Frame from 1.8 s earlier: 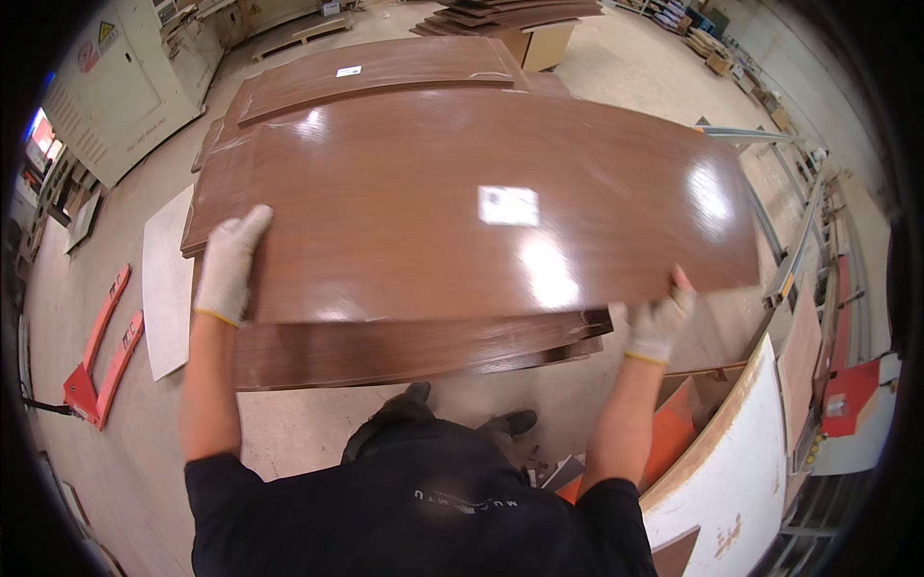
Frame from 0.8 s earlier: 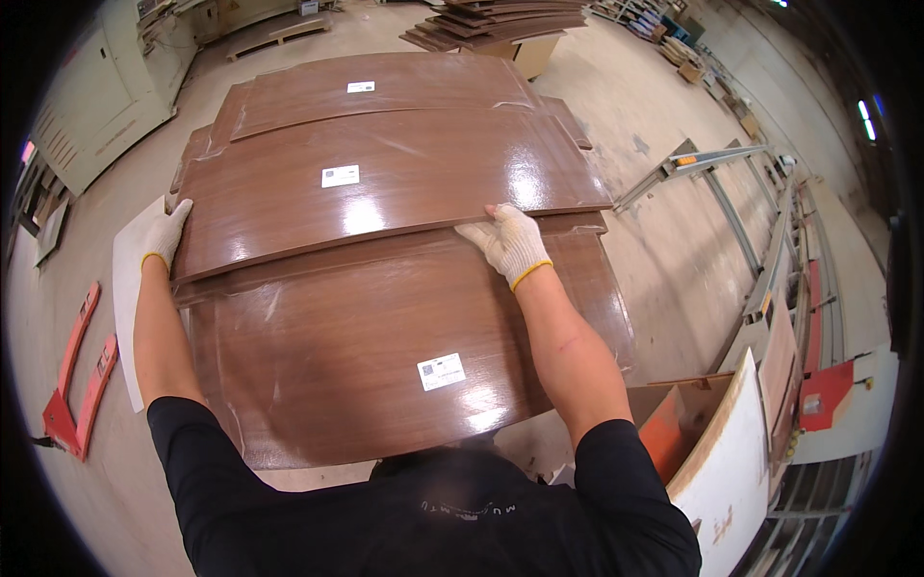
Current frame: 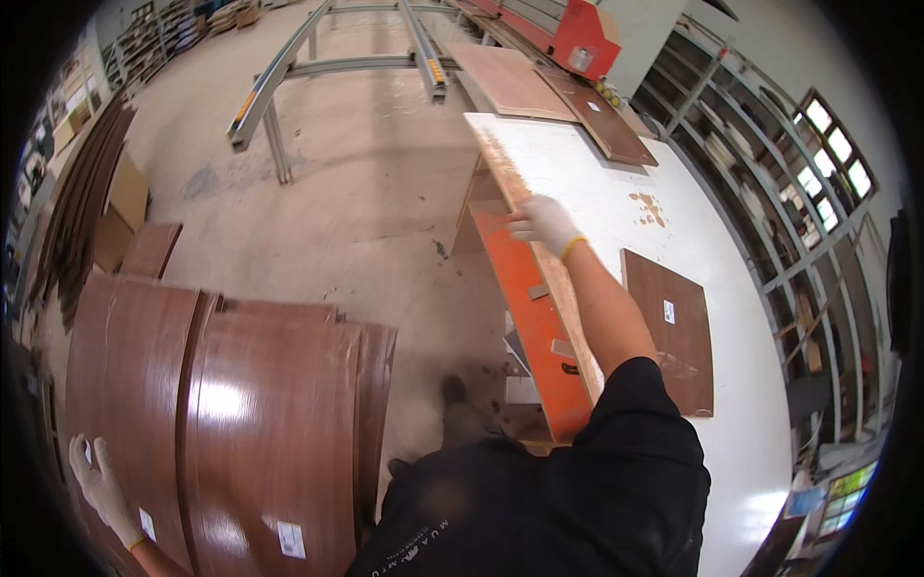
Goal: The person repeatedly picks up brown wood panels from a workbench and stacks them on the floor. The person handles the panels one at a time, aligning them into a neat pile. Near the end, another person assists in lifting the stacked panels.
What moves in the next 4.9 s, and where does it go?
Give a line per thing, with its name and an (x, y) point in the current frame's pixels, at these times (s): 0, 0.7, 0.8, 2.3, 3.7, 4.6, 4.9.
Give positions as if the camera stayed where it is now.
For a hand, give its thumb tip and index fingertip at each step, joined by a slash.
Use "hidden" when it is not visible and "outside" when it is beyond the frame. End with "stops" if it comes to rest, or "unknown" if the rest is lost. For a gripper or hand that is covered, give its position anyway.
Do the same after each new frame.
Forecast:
long brown wood panel: (595, 115) (603, 118) (603, 119) (328, 254) (265, 514) stops
left hand: (91, 443)/(77, 437) (444, 138)/(435, 127) (465, 136)/(454, 129) (110, 491)/(113, 475) outside (433, 362)/(427, 344) (465, 287)/(459, 272)
right hand: (523, 205)/(513, 211) (614, 166)/(610, 165) (611, 166)/(607, 165) (484, 126)/(458, 114) (373, 388)/(383, 390) (606, 222)/(619, 219) (641, 196)/(634, 200)

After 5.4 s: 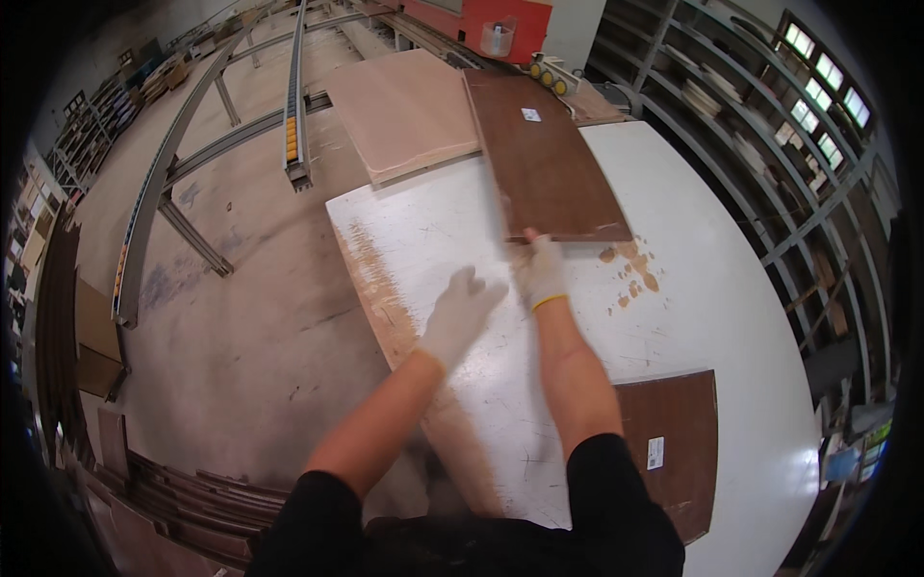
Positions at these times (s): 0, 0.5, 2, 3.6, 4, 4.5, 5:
medium brown wood panel: (546, 156) (472, 221) hidden (130, 567) stops
small brown wood panel: (664, 450) (664, 450) (664, 450) (664, 450) (651, 471) (692, 495) (712, 483)
left hand: (488, 290)/(476, 275) (389, 254)/(389, 237) outside (184, 571)/(165, 558) (376, 428)/(370, 397) (466, 351)/(459, 325) (469, 358)/(460, 329)
right hand: (524, 235)/(520, 232) (554, 238)/(527, 219) unknown

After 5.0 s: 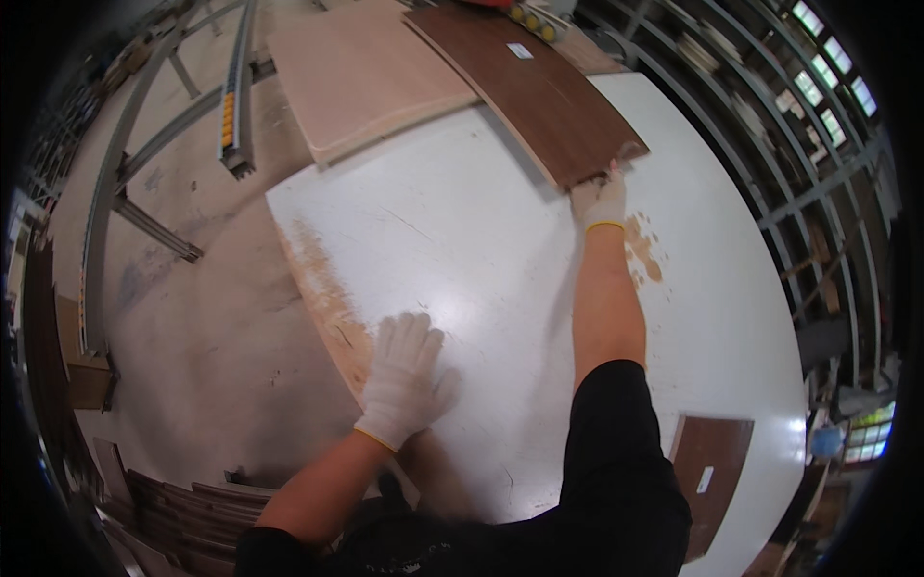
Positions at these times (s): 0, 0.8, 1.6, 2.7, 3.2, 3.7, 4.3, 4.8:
long brown wood panel: (534, 94) (361, 391) outside outside outside stops
left hand: (451, 372)/(438, 340) (344, 337)/(346, 310) unknown
right hand: (604, 163)/(598, 157) (508, 289)/(463, 260) (202, 550)/(188, 545) outside (186, 569)/(177, 546) (235, 523)/(212, 499) (516, 303)/(496, 285) (576, 226)/(564, 210)

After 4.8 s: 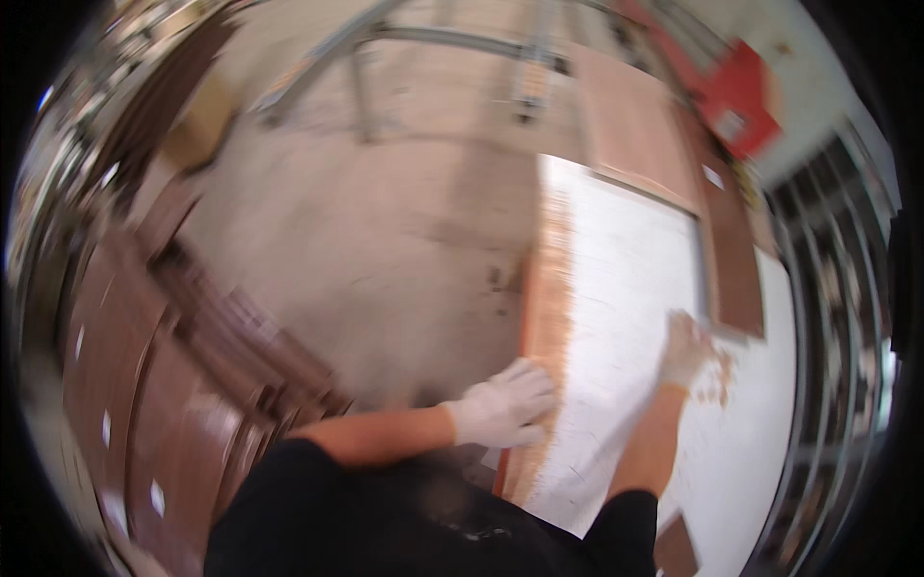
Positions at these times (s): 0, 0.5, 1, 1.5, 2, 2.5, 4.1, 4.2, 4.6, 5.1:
long brown wood panel: (726, 231) (726, 231) (710, 243) (632, 255) (330, 338) (200, 466) (199, 416) stops
left hand: (537, 427)/(545, 403) (529, 418)/(544, 393) (639, 338)/(629, 333) (546, 259)/(548, 245) (140, 404)/(143, 379) (131, 548)/(131, 543) unknown
right hand: (694, 324)/(694, 309) (731, 379)/(729, 358) (660, 323)/(660, 316) (654, 306)/(649, 290) (599, 254)/(572, 225) (258, 436)/(249, 412) (309, 383)/(326, 347) (388, 377)/(401, 339) (649, 395)/(663, 383) (718, 333)/(714, 327)

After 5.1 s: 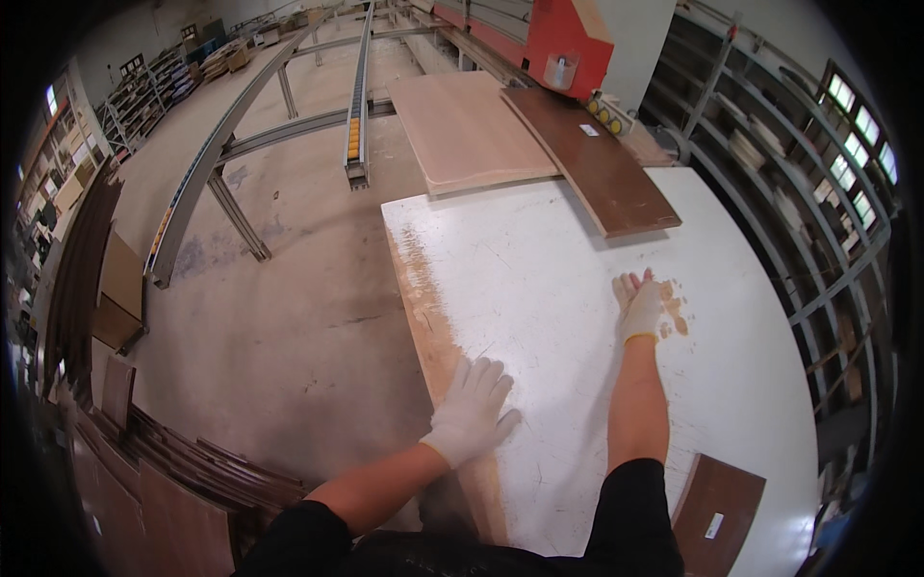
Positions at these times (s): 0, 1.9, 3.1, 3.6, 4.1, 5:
medium brown wood panel: (599, 159) (132, 410) (103, 534) (101, 523) stops
left hand: (516, 412)/(507, 385) (101, 516)/(105, 497) outside outside outside (143, 489)/(132, 486)
right hand: (650, 273)/(644, 268) (229, 355)/(211, 330) (99, 529)/(97, 524) unknown

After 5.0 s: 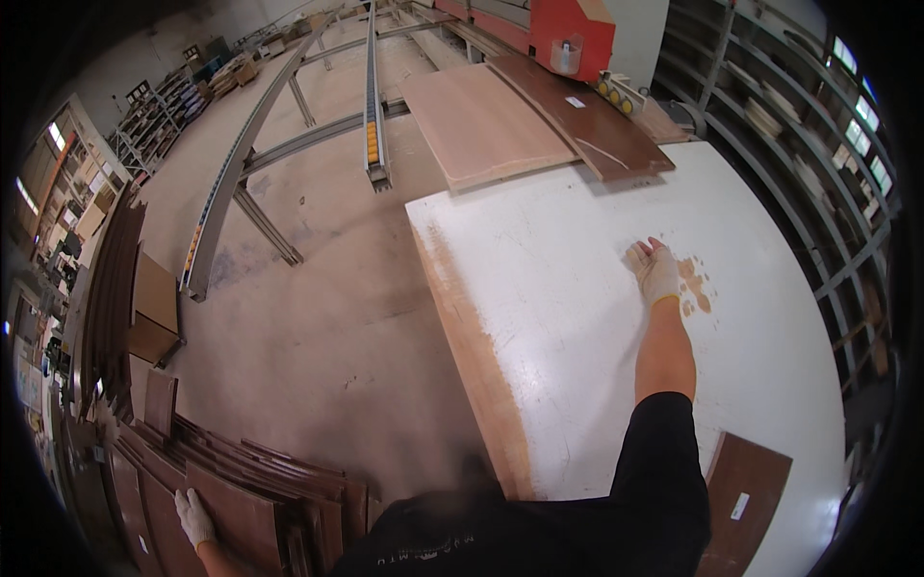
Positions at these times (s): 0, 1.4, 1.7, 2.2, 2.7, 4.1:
long brown wood panel: (585, 123) (507, 267) (389, 349) (213, 531) outside (193, 567)
left hand: (188, 491)/(177, 489) (394, 342)/(407, 334) (213, 437)/(221, 442) outside unknown
right hand: (657, 242)/(648, 238) (618, 246)/(582, 232) (536, 245)/(511, 224) (274, 481)/(257, 440) (198, 539)/(191, 527) outside

